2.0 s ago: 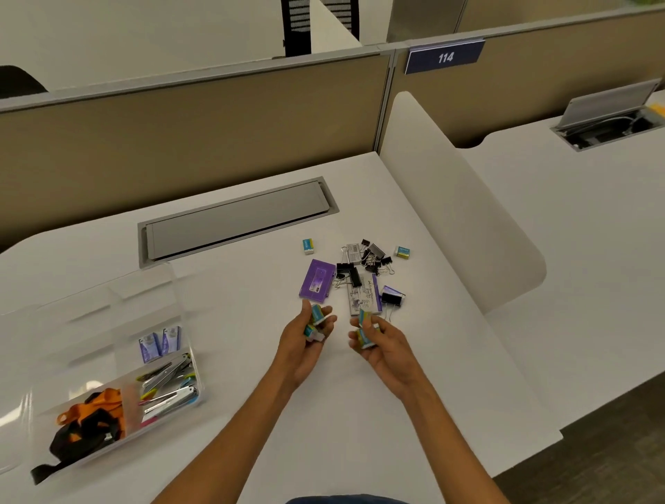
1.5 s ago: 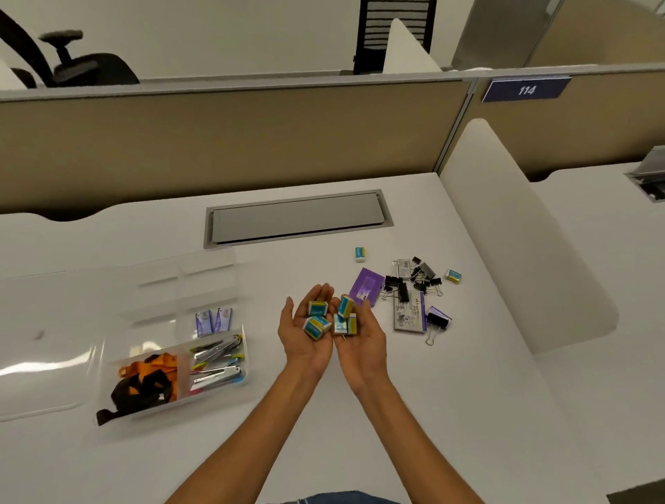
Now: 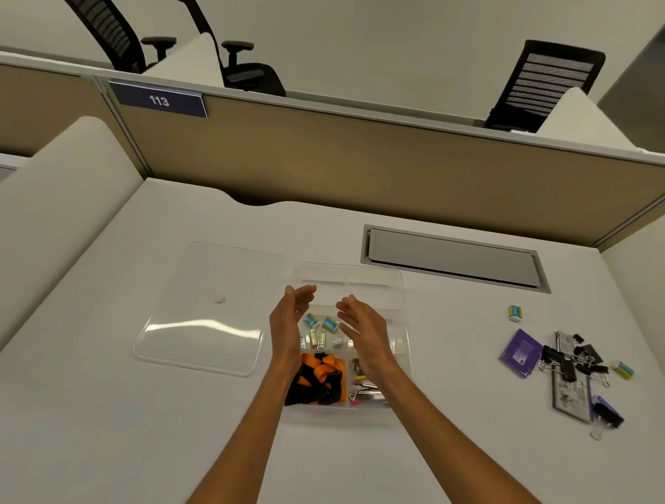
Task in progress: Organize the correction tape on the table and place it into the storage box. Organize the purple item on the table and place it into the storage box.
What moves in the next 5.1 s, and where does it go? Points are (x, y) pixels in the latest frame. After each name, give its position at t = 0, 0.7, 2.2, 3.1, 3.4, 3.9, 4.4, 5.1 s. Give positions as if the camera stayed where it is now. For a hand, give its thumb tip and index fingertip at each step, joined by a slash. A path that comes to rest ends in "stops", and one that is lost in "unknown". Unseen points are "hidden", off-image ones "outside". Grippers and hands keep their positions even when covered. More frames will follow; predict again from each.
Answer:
blue-green correction tape: (515, 313) (515, 313) (530, 309) (407, 301) (338, 311) hidden hidden hidden
blue-green correction tape: (623, 370) (623, 370) (628, 352) (438, 313) (368, 319) hidden hidden hidden
left hand: (290, 291)/(314, 290) (438, 306)/(443, 310) (529, 306)/(527, 302) (389, 290)/(412, 284) (315, 297)/(341, 294) (304, 293)/(324, 293) (431, 313)/(438, 315) (521, 378)/(542, 334)
right hand: (351, 301)/(343, 301) (472, 326)/(466, 327) (629, 351)/(620, 341) (464, 302)/(434, 296) (378, 300)/(358, 305) (352, 301)/(344, 302) (454, 323)/(447, 320) (620, 400)/(626, 392)

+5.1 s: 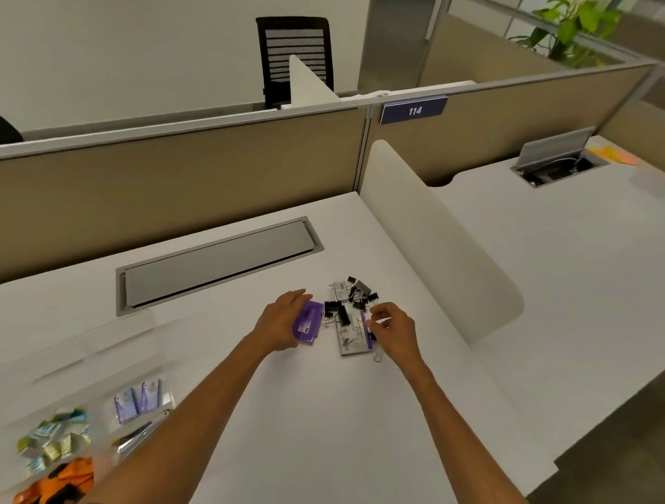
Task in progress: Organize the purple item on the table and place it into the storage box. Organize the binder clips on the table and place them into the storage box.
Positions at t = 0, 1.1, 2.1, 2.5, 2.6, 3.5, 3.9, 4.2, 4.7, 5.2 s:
purple card holder: (309, 322) (303, 327) (293, 325) (226, 321) (202, 322) (50, 369) (46, 385) stops
purple card holder with white printed label: (353, 333) (355, 337) (310, 319) (241, 314) (216, 313) hidden hidden hidden hidden hidden
left hand: (302, 347)/(308, 297) (304, 353)/(299, 302) (299, 352)/(284, 303) (239, 347)/(210, 300) (221, 346)/(185, 301) outside outside outside (89, 353)/(86, 329) (272, 336)/(279, 314)
right hand: (370, 323)/(371, 315) (370, 362)/(360, 304) (296, 354)/(295, 299) (221, 343)/(227, 303) (192, 339)/(205, 307) (33, 365)/(46, 350) (31, 372)/(47, 361) (36, 355)/(45, 352) (155, 311)/(160, 315) (318, 308)/(316, 312)

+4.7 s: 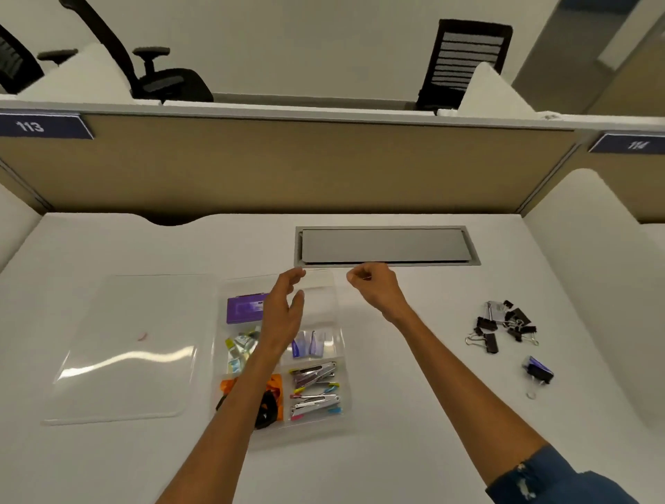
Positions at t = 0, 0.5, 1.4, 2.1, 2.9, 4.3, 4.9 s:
bunch of black binder clips: (505, 326) (505, 326) (494, 328) (491, 335) (489, 332) (472, 332) (427, 316)
left hand: (307, 293)/(308, 272) (441, 334)/(451, 316) (506, 365)/(499, 320) (499, 347)/(486, 320) (511, 350)/(493, 321) (470, 319)/(486, 317) (408, 297)/(434, 289)
right hand: (355, 275)/(355, 280) (497, 325)/(492, 328) (508, 340)/(519, 301) (510, 340)/(512, 328) (509, 333)/(504, 323) (486, 322)/(485, 313) (502, 307)/(448, 291)

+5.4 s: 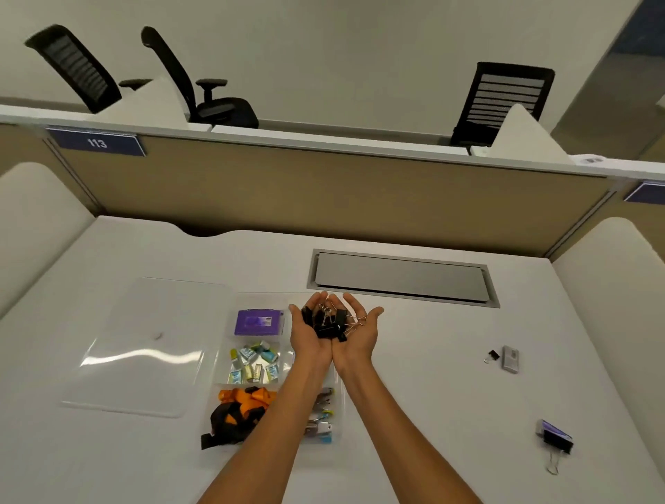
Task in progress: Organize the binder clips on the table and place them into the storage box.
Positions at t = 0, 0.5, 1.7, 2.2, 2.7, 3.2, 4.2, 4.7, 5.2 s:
bunch of black binder clips: (328, 321) (314, 316) (311, 321) stops
small black binder clip: (492, 355) (492, 355) (492, 355) (490, 352) hidden hidden (591, 470) hidden hidden
large black binder clip: (557, 442) (557, 442) (557, 442) (557, 442) (557, 442) (557, 442) (560, 441) (501, 398) (378, 339)
left hand: (293, 304)/(322, 296) (289, 301)/(307, 301) (358, 300)/(362, 300) (435, 348)/(442, 342) (440, 366)/(445, 353) (483, 383)/(493, 377) (558, 443)/(562, 432) (514, 402)/(510, 389) (350, 327)/(335, 317)
right hand: (374, 304)/(337, 295) (346, 299)/(318, 300) (452, 344)/(451, 338) (490, 352)/(496, 343) (487, 365)/(485, 355) (542, 402)/(530, 390) (608, 461)/(600, 460) (514, 386)/(491, 384) (377, 323)/(369, 330)

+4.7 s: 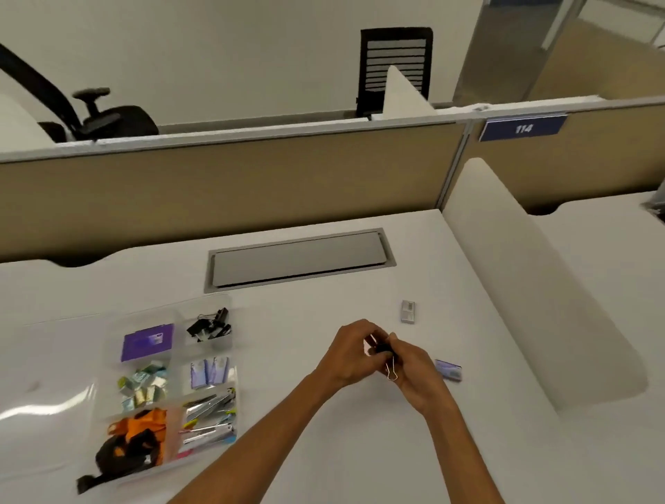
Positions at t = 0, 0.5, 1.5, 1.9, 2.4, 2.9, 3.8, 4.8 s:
large black binder clip: (382, 351) (269, 327) hidden hidden hidden hidden hidden hidden
small grey-white staple box: (407, 312) (407, 312) (407, 312) (407, 312) (407, 312) (407, 312) (410, 316) (238, 340)
small purple staple box: (448, 370) (448, 370) (448, 370) (448, 370) (448, 370) (448, 370) (442, 346) (241, 349)
left hand: (390, 352)/(388, 341) (233, 323)/(216, 317) (164, 313)/(176, 309) (174, 310)/(186, 306) (200, 297)/(210, 297) (343, 314)/(349, 308) (410, 325)/(413, 300) (238, 358)/(220, 321)
right hand: (392, 337)/(375, 341) (256, 313)/(251, 321) (214, 304)/(220, 309) (206, 315)/(207, 325) (247, 285)/(243, 294) (394, 318)/(390, 319) (433, 342)/(443, 341) (229, 339)/(233, 335)

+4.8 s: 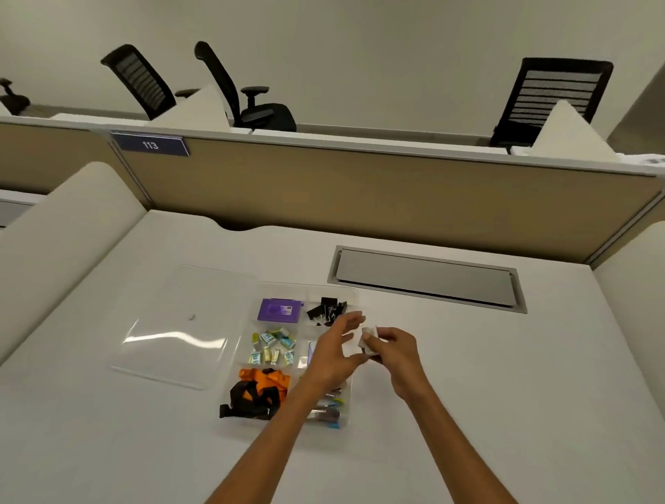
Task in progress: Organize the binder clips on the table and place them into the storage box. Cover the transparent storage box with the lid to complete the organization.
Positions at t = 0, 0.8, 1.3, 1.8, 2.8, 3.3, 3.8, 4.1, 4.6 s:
small grey-white staple box: (368, 338) (328, 344) (328, 344) (328, 344) (328, 344) (328, 344) hidden hidden hidden
small purple staple box: (369, 347) (315, 354) (315, 354) (315, 354) (315, 354) (315, 354) hidden hidden hidden
transparent plastic lid: (187, 325) (187, 325) (187, 325) (189, 325) (176, 328) (167, 310) (235, 320) (260, 345) (288, 350)
left hand: (371, 355)/(363, 316) (272, 337)/(275, 317) (231, 326)/(231, 310) (134, 332)/(125, 332) (98, 333)/(94, 335) (121, 327)/(118, 319) (231, 361)/(216, 353) (294, 371)/(296, 342) (268, 365)/(265, 357)
right hand: (365, 335)/(367, 332) (330, 329)/(335, 337) (350, 331)/(354, 335) (327, 333)/(331, 326) (335, 344)/(347, 325) (317, 341)/(334, 314) (309, 345)/(327, 315) (303, 320)/(300, 322) (333, 344)/(339, 345)

